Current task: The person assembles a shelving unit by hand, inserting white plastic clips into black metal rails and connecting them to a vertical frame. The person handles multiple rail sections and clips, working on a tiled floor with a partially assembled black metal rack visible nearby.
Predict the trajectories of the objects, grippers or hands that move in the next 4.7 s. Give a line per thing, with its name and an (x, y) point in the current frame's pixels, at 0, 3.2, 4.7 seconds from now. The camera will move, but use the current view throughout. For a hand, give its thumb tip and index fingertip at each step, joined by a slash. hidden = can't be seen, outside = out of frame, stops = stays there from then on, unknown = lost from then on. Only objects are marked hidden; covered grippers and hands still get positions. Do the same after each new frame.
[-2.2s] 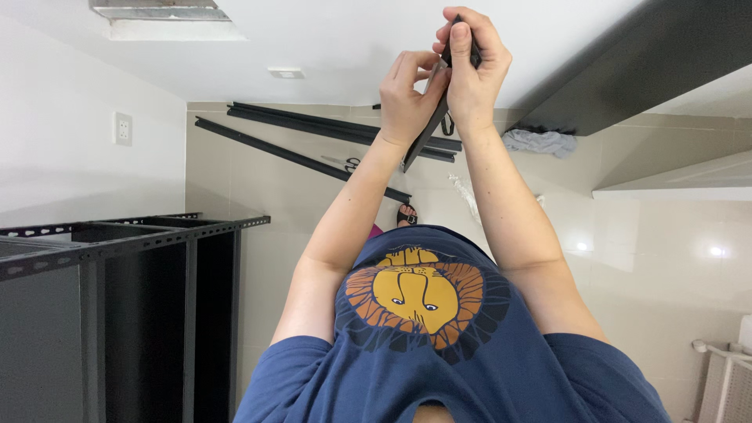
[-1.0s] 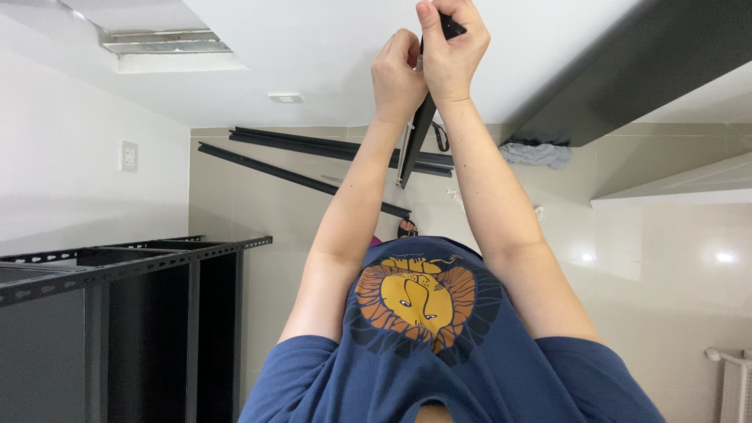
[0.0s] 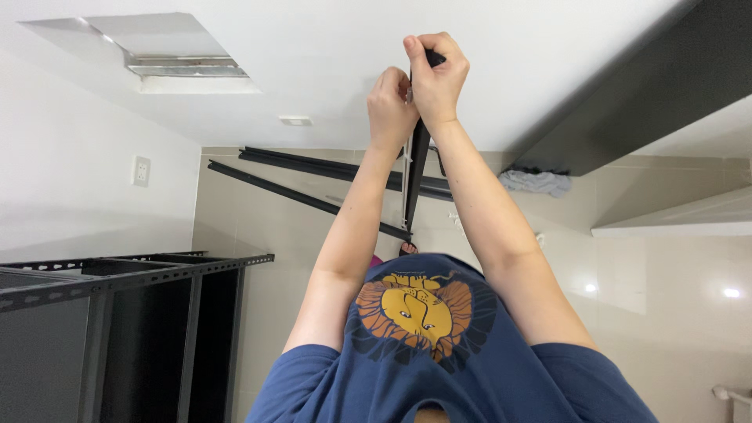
black metal rail: (419, 146) (448, 177) (444, 178)
white plastic strip: (407, 153) (428, 180) (424, 189)
left hand: (415, 86)/(407, 86) (430, 182)/(425, 172) (436, 192)/(433, 185)
right hand: (409, 38)/(415, 48) (481, 114)/(476, 130) (448, 144)/(444, 146)

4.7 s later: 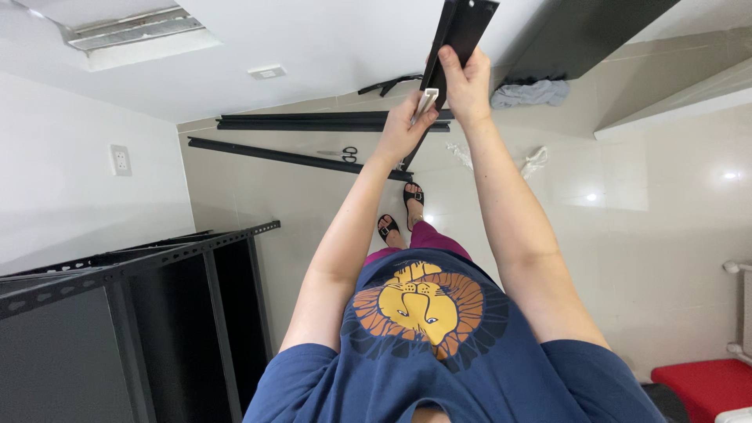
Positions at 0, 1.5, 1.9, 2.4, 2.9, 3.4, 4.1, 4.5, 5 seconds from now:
black metal rail: (441, 92) (437, 36) (457, 72) (423, 76) (420, 83) (434, 105) (437, 101) (441, 114) (446, 119)
white plastic strip: (421, 112) (408, 47) (385, 74) (404, 68) (404, 77) (425, 83) (424, 85) (438, 77) (444, 77)
left hand: (434, 112)/(430, 106) (421, 50)/(405, 38) (401, 75)/(395, 67) (372, 83)/(386, 68) (398, 100)/(391, 90) (404, 92)/(417, 78) (426, 94)/(418, 87) (443, 88)/(423, 80) (449, 88)/(426, 87)
right hand: (441, 49)/(435, 54) (432, 45)/(428, 40) outside/(479, 8) outside outside (483, 14)/outside (481, 24)/(470, 7) (492, 28)/(481, 18) (499, 17)/(486, 12)

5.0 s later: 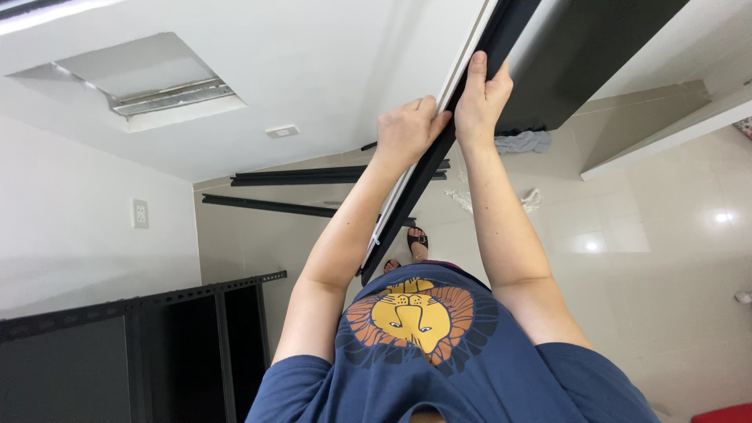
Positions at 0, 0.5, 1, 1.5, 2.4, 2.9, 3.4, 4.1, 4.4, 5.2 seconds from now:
black metal rail: (447, 136) (447, 126) (486, 123) (409, 152) (344, 93) (353, 71) (334, 66) (342, 78) (357, 114) (363, 128)
white plastic strip: (442, 106) (439, 107) (474, 110) (427, 136) (357, 86) (367, 69) (344, 62) (359, 96) (367, 123) (370, 131)
left hand: (447, 114)/(428, 115) (442, 117)/(427, 115) (408, 235)/(418, 242) (247, 175)/(269, 146) (346, 90)/(353, 69) (364, 87)/(357, 55) (337, 71)/(335, 47) (344, 88)/(348, 70) (342, 57)/(336, 44) (341, 68)/(343, 64)
right hand: (482, 53)/(471, 53) (486, 48)/(478, 42) (577, 59)/(576, 46) (522, 129)/(514, 117) (293, 22)/outside outside (327, 25)/(337, 7) (345, 63)/(359, 61) (351, 83)/(361, 78) (352, 98)/(358, 86)

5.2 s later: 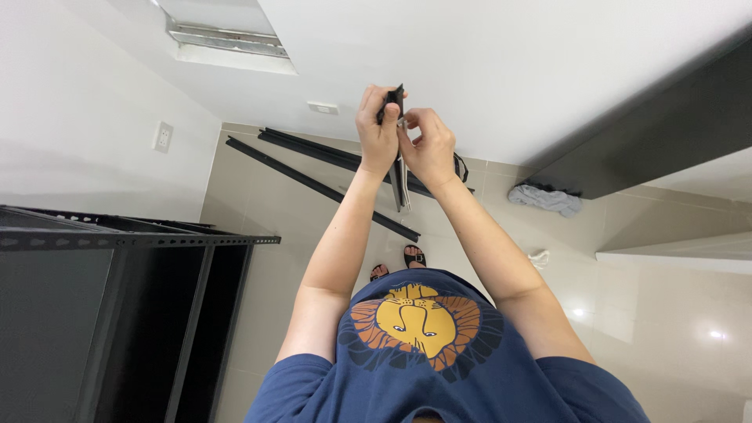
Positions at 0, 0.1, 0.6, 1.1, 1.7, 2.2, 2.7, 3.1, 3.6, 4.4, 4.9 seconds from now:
black metal rail: (396, 165) (395, 167) (391, 170) (393, 116) (391, 107) (382, 106) (380, 111) (372, 110) (379, 165) (381, 153) (394, 164)
white plastic strip: (403, 165) (402, 164) (399, 173) (396, 189) (392, 192) (389, 193) (392, 186) (393, 182) (392, 163) (411, 174) (407, 160)
left hand: (396, 102)/(401, 93) (399, 102)/(402, 94) (398, 102)/(398, 97) (404, 94)/(400, 97) (400, 87)/(396, 91) (390, 88)/(387, 93) (389, 90)/(385, 94) (381, 85)/(379, 91) (380, 88)/(380, 92) (369, 82)/(367, 83) (408, 90)/(403, 94)
right hand: (398, 125)/(408, 117) (400, 123)/(409, 117) (390, 117)/(411, 120) (393, 110)/(411, 120) (398, 125)/(402, 111) (393, 113)/(400, 114) (384, 114)/(395, 116) (389, 113)/(403, 127) (385, 134)/(393, 122) (404, 162)/(410, 157) (403, 156)/(411, 142)

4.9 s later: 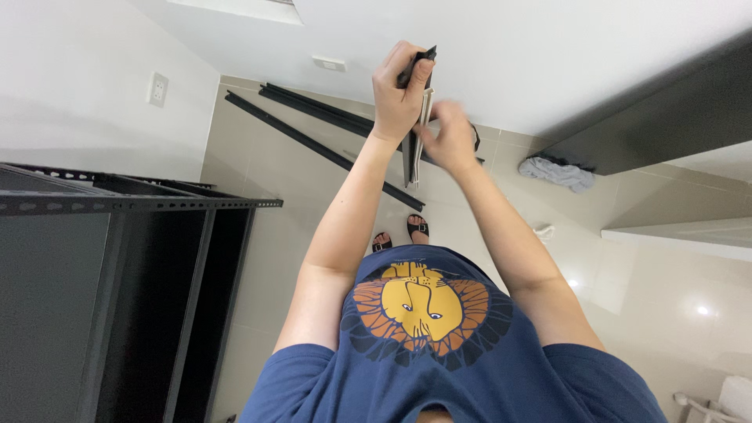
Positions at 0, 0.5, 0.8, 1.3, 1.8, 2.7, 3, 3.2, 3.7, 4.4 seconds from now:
black metal rail: (409, 139) (399, 81) (382, 78) (379, 86) (373, 83) (332, 87) (320, 88) (313, 103) (289, 122) (222, 183)
white plastic strip: (421, 132) (417, 85) (405, 85) (402, 90) (398, 89) (437, 114) (431, 105) (447, 100) (445, 103) (365, 140)
left hand: (431, 54)/(424, 59) (414, 94)/(389, 38) (384, 87)/(392, 78) (376, 68)/(389, 45) (370, 62)/(376, 39) (299, 40)/(325, 63) (279, 33)/(303, 41) (271, 47)/(293, 50) (278, 110)/(283, 102) (267, 175)/(266, 181)
right hand: (417, 127)/(427, 112) (409, 90)/(422, 90) (396, 80)/(410, 81) (396, 97)/(402, 57) (396, 105)/(403, 91) (416, 121)/(421, 129) (414, 95)/(419, 104) (432, 73)/(437, 84) (421, 96)/(432, 109) (346, 140)/(358, 149)

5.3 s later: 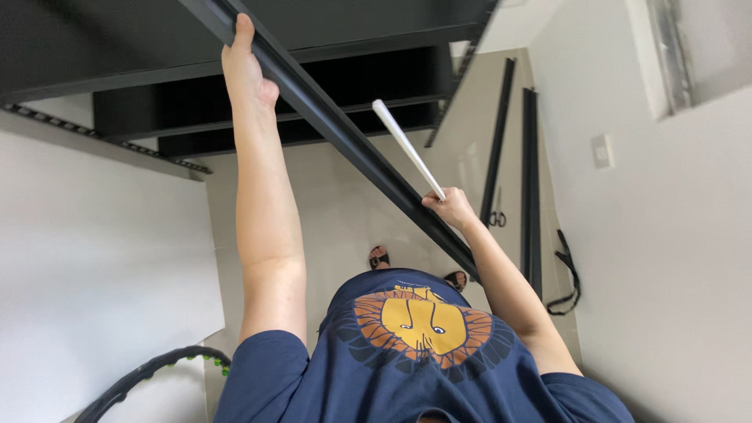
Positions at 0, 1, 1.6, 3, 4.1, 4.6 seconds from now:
black metal rail: (329, 121) (295, 127) (269, 102) (280, 45) stops
white plastic strip: (437, 190) (406, 113) (356, 115) (453, 187) (550, 241) (591, 156)
left hand: (244, 18)/(252, 15) (265, 110)/(252, 99) (269, 102)/(261, 94) (303, 64)/(303, 64) (545, 254)/(542, 248) (587, 167)/(594, 155)
right hand: (425, 202)/(427, 201) (388, 130)/(389, 139) (348, 122)/(352, 122) (442, 193)/(448, 190) (552, 280)/(586, 273) (542, 213)/(562, 207)

